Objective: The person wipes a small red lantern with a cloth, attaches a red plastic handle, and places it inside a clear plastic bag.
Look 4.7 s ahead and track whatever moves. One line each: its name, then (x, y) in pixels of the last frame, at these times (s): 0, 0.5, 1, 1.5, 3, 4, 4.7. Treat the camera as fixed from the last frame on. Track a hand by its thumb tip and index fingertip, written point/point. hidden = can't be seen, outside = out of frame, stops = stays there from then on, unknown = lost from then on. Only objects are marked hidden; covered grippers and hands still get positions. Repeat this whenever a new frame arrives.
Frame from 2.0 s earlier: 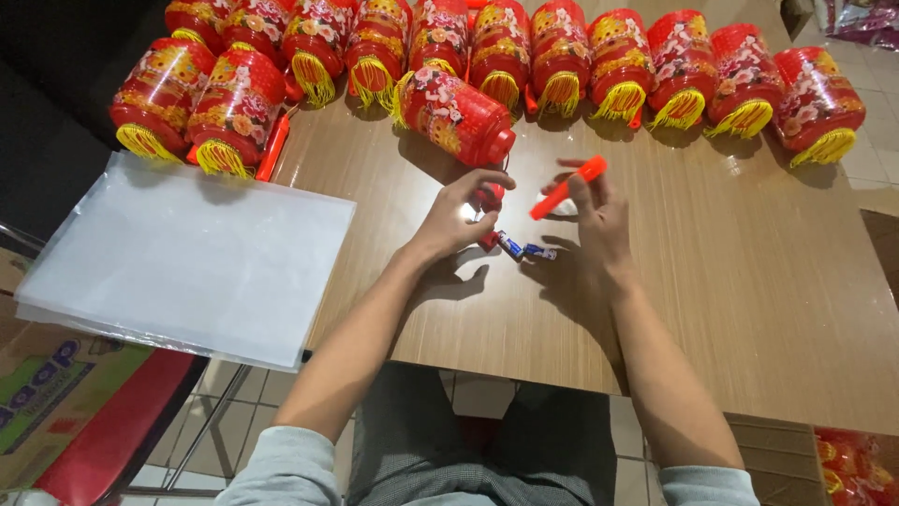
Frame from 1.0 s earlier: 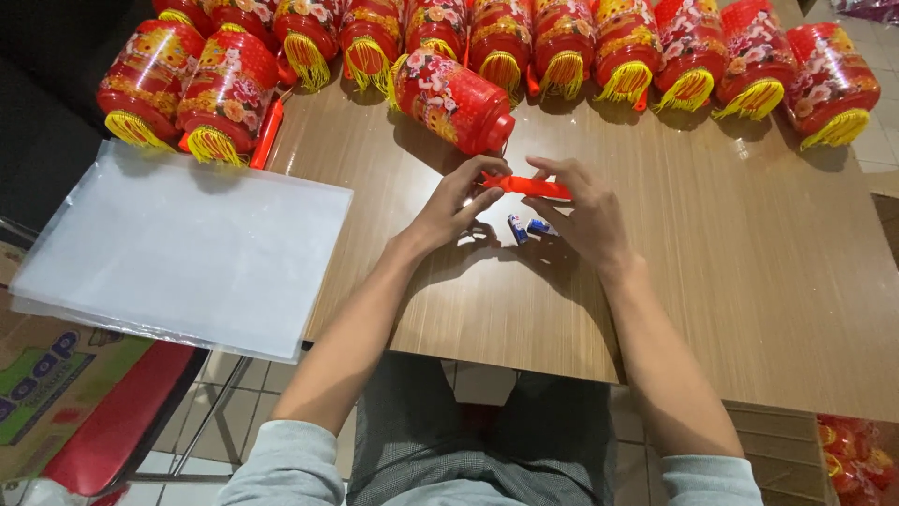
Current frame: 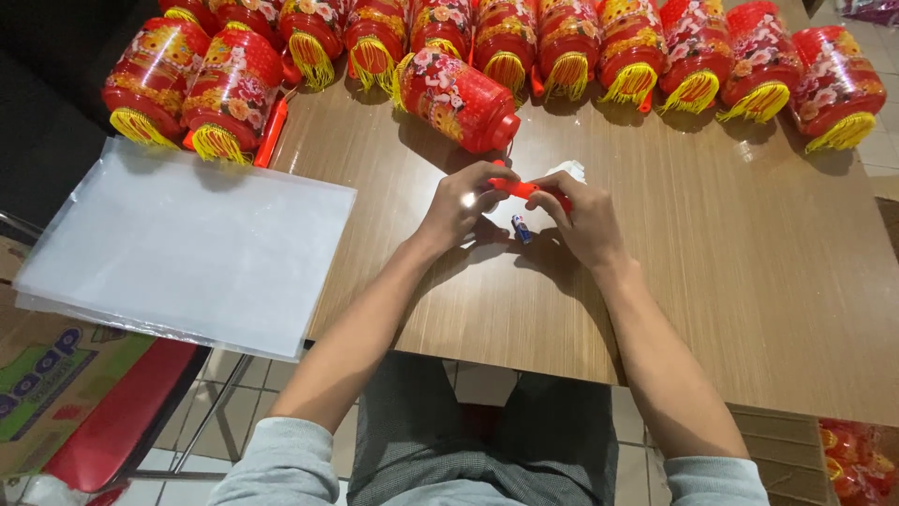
red floral lantern with yellow tassel: (458, 100) (458, 100) (458, 100) (458, 100) (448, 132) (420, 186) (419, 188)
red plastic stick handle: (531, 193) (529, 193) (531, 189) (533, 190) (540, 199) hidden (485, 223)
clear plastic bag: hidden hidden hidden hidden hidden (196, 258) (199, 285)
left hand: (511, 193)/(518, 174) (511, 192)/(516, 174) (508, 188)/(515, 168) (509, 186)/(510, 168) (413, 150)/(472, 109) (280, 234)/(282, 202) (191, 227)/(193, 218)
right hand: (529, 193)/(533, 186) (530, 190)/(534, 190) (524, 197)/(535, 167) (529, 199)/(547, 180) (569, 197)/(545, 198) (429, 168)/(430, 154) (384, 174)/(428, 109)

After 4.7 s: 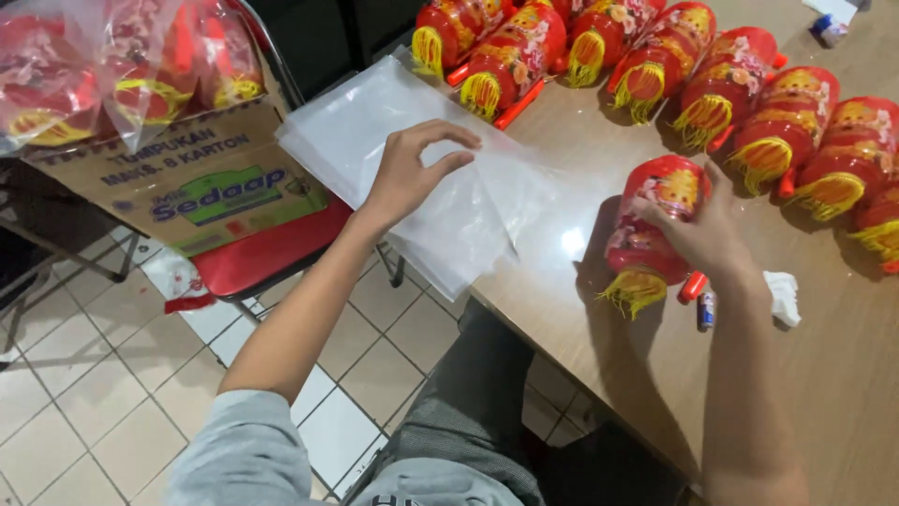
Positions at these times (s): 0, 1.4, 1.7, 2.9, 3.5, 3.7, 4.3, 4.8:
red floral lantern with yellow tassel: (655, 225) (666, 226) (639, 225) (636, 279) (674, 293) (675, 301) (672, 292) (701, 300)
red plastic stick handle: (694, 285) (694, 285) (705, 277) (651, 341) (682, 359) (687, 368) (688, 356) (716, 365)
clear plastic bag: (447, 200) (594, 267) (586, 268) (663, 258) (712, 248) (720, 255) (712, 233) (747, 245)
left hand: (475, 153)/(479, 147) (719, 230)/(713, 192) (681, 234)/(685, 182) (739, 195)/(731, 166) (666, 195)/(668, 174) (685, 205)/(682, 181) (710, 190)/(678, 168) (752, 209)/(743, 182)
right hand: (639, 197)/(706, 162) (692, 243)/(743, 209) (700, 265)/(718, 224) (788, 230)/(792, 229) outside/(886, 211) outside/(874, 214) (825, 250)/(812, 233) (805, 246)/(796, 245)

